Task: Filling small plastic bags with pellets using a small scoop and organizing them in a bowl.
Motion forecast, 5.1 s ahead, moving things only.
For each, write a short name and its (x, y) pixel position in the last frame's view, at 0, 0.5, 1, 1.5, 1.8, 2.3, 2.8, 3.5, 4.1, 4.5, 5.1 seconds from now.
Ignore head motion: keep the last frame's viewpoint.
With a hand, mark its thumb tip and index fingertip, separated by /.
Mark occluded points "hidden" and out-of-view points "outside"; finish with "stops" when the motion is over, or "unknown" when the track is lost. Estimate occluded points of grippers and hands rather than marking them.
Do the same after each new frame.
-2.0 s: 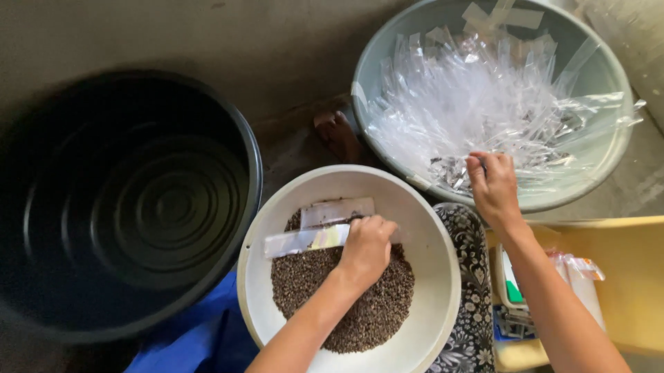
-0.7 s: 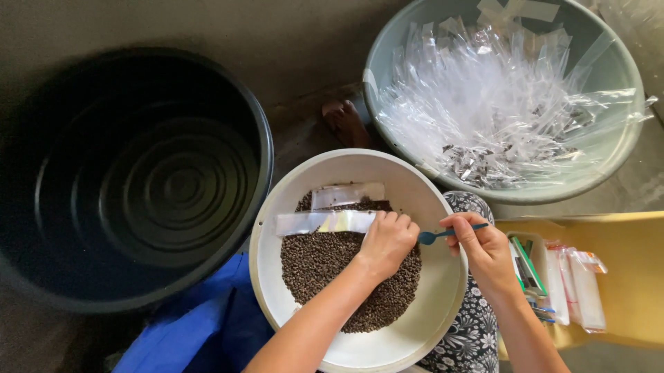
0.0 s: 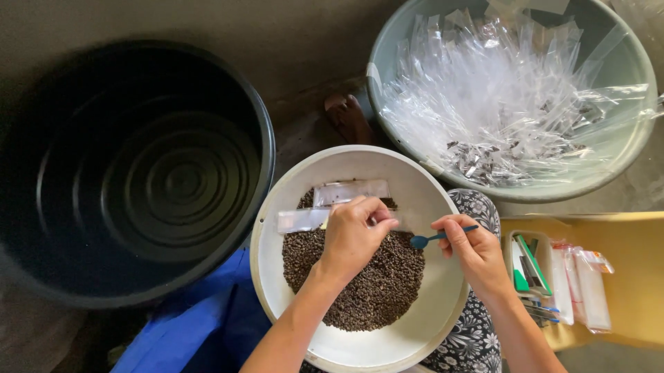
small blue scoop: (442, 236) (447, 234) (382, 232) (394, 238) (392, 246) (473, 211) hidden hidden (410, 246) (431, 245) (502, 180)
small clear plastic bag: (388, 218) (386, 220) (344, 268) (381, 274) (343, 273) (384, 265) (384, 239) (385, 260) (380, 238) (390, 251) (483, 157)
left hand: (395, 224)/(388, 221) (390, 220)/(391, 217) (381, 297)/(352, 275) (397, 303)/(370, 287) (387, 284)/(346, 258) (414, 266)/(401, 238) (417, 251)/(401, 241) (369, 216)/(374, 208) (388, 230)/(383, 216) (394, 269)/(395, 250) (414, 228)/(419, 215)
right hand: (449, 222)/(433, 229) (455, 221)/(438, 224) (373, 246)/(367, 245) (387, 254)/(379, 250) (386, 254)/(393, 263) (491, 206)/(469, 203) (376, 258)/(372, 248) (408, 288)/(383, 272) (394, 254)/(389, 251) (410, 246)/(404, 249) (485, 171)/(489, 174)

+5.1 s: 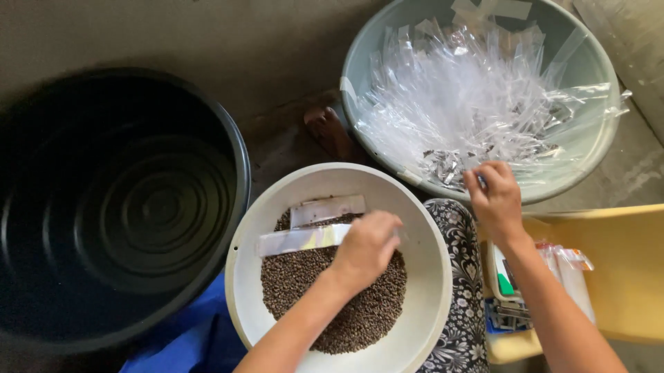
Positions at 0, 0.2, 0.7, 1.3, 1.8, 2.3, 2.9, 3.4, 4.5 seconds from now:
small blue scoop: (481, 182) (480, 165) (394, 257) (366, 256) (395, 268) hidden hidden (409, 242) hidden
small clear plastic bag: hidden hidden (370, 233) (320, 331) (330, 315) (361, 278) (370, 275) (380, 254) (468, 157)
left hand: (397, 237)/(401, 224) (379, 255)/(387, 257) (378, 232)/(376, 235) (343, 338)/(310, 326) (389, 319)/(373, 298) (391, 289)/(373, 242) (346, 262)/(364, 242) (375, 277)/(372, 258) (411, 239)/(402, 240)
right hand: (465, 174)/(468, 177) (461, 163)/(472, 150) (399, 245)/(387, 212) (364, 269)/(367, 276) (397, 259)/(390, 270) (371, 294)/(353, 266) (377, 283)/(374, 280) (387, 252)/(381, 245) (462, 163)/(470, 154)

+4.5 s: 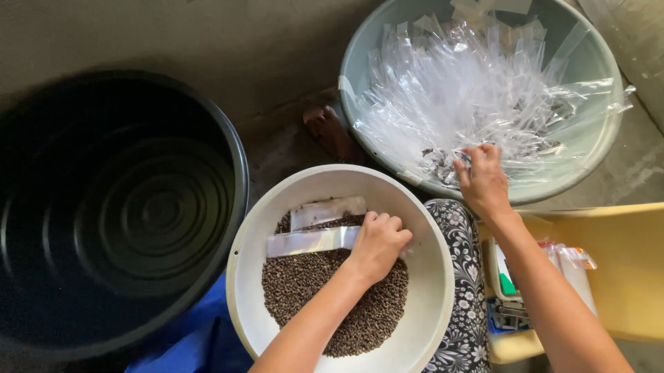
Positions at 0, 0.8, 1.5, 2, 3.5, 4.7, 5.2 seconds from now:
small blue scoop: hidden (360, 252) (422, 247) (458, 234) (403, 278) (359, 246) (385, 264)
small clear plastic bag: hidden (321, 355) (358, 292) (404, 252) (357, 232) hidden hidden
small clear plastic bag: hidden hidden hidden hidden hidden (344, 320) (325, 321)
left hand: (408, 240)/(399, 242) (355, 372)/(319, 357) (372, 288)/(354, 266) (384, 292)/(391, 302) (335, 208)/(342, 203) (359, 347)/(326, 333) (370, 332)/(355, 325)
right hand: (458, 161)/(466, 153) (364, 270)/(352, 264) (419, 247)/(398, 239) (428, 234)/(429, 237) (382, 272)/(378, 282) (351, 264)/(342, 263) (383, 248)/(380, 267)

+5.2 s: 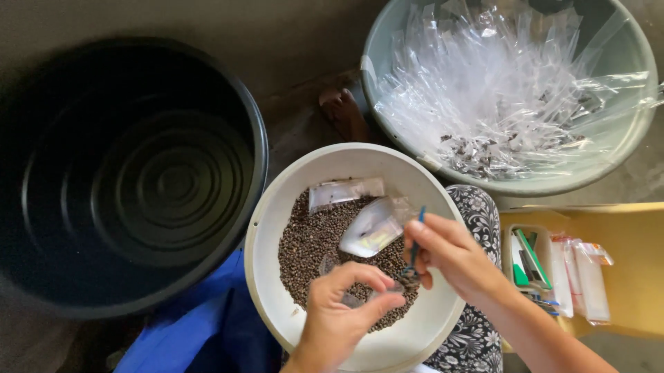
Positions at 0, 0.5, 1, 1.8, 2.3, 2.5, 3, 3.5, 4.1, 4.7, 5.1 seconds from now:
small blue scoop: (416, 243) hidden hidden (453, 237) (434, 265) (489, 199) (464, 200) (384, 260) (468, 229) (492, 209) (459, 230)
small clear plastic bag: (358, 290) (378, 264) (402, 230) (419, 243) (376, 202) (471, 165) hidden hidden hidden hidden hidden
small clear plastic bag: hidden hidden hidden hidden hidden hidden (410, 195) (371, 289) (397, 272) (434, 227) (388, 246)
left hand: (401, 304)/(388, 296) (419, 252)/(391, 240) (368, 210)/(372, 199) (412, 266)/(409, 255) (345, 153)/(343, 158) (396, 154)/(379, 131) (415, 182)/(413, 182) (379, 328)/(342, 312) (426, 284)/(411, 257) (401, 255)/(405, 268) (376, 244)/(392, 222)
right hand: (416, 227)/(410, 246) (404, 266)/(397, 257) (428, 262)/(422, 251) (429, 240)/(423, 241) (405, 258)/(405, 262) (465, 190)/(468, 194) (469, 175)/(444, 189) (384, 267)/(385, 274) (450, 236)/(430, 241) (464, 211)/(459, 213) (389, 284)/(391, 282)

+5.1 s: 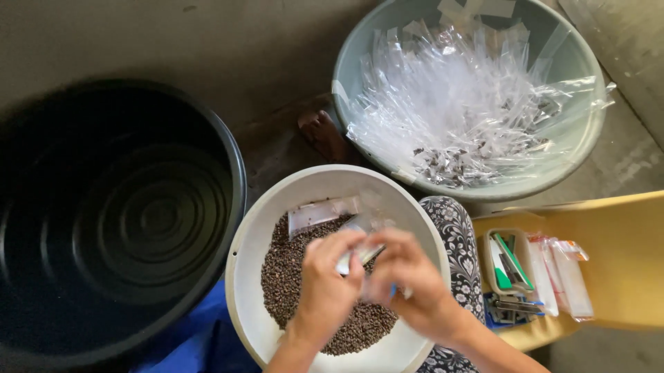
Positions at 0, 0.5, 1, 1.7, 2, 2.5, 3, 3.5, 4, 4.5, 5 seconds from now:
small blue scoop: (430, 237) (403, 260) (437, 220) (479, 170) (394, 235) (366, 262) (407, 256) (403, 251) (370, 286) (370, 285) (395, 279)
small clear plastic bag: (365, 259) (378, 265) (371, 249) (450, 162) hidden hidden hidden hidden hidden hidden hidden
small clear plastic bag: hidden hidden hidden hidden (364, 243) (322, 282) (355, 295) (353, 249) (350, 261) (349, 274) (345, 308)
left hand: (354, 258)/(367, 235) (382, 270)/(380, 252) (367, 229)/(371, 230) (384, 217)/(380, 216) (399, 227)/(403, 226) (350, 295)/(313, 292) (390, 295)/(375, 277) (345, 260)/(347, 247) (362, 272)/(338, 229) (365, 290)/(363, 278) (361, 325)/(327, 311)
right hand: (369, 296)/(370, 293) (377, 274)/(377, 267) (376, 256)/(370, 262) (468, 163)/(452, 167) (381, 242)/(367, 230) (364, 273)/(366, 282) (408, 254)/(402, 260) (389, 260)/(383, 224) (374, 275)/(369, 275) (372, 283)/(362, 247) (374, 293)/(370, 289)

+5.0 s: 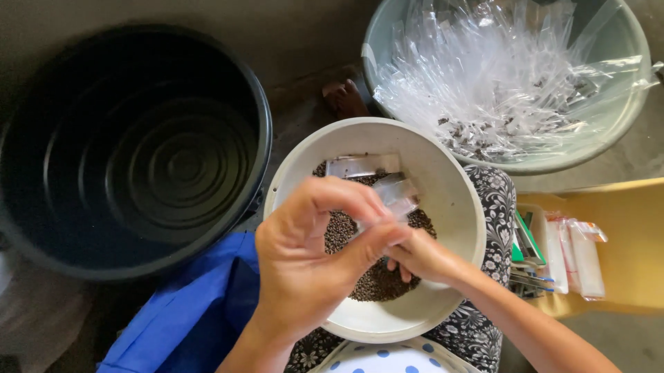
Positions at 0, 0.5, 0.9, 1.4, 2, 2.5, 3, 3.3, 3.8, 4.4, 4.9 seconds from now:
small blue scoop: (415, 234) (451, 225) (472, 224) (498, 224) (427, 223) (441, 239) (481, 238) (550, 190) (503, 186) (449, 182) (455, 214)
white bowl of pellets: (373, 230) (373, 230) (373, 230) (373, 230) (373, 230) (373, 230) (383, 235) (408, 240) (413, 247) stops
stack of long clear plastic bags: (392, 198) (392, 198) (392, 198) (392, 198) (392, 198) (392, 198) (392, 198) (392, 198) (392, 198) (409, 164) (411, 191)
small clear plastic bag: (386, 223) (407, 268) (414, 230) (418, 209) (400, 225) (400, 228) (431, 183) (518, 167) (482, 109) hidden hidden
left hand: (399, 241)/(371, 221) (439, 280)/(419, 262) (441, 223)/(411, 193) (385, 190)/(385, 201) (402, 220)/(397, 212) (413, 264)/(411, 240) (306, 190)/(301, 170) (320, 196)/(316, 180) (369, 185)/(361, 174) (383, 196)/(394, 169) (384, 211)/(387, 187)
right hand: (388, 256)/(384, 253) (456, 215)/(446, 224) (383, 268)/(378, 264) (469, 217)/(461, 227) (405, 230)/(404, 226) (411, 237)/(415, 211) (451, 232)/(449, 234) (518, 182)/(516, 177) (484, 110)/(496, 84) (438, 169)/(439, 166) (464, 213)/(455, 196)

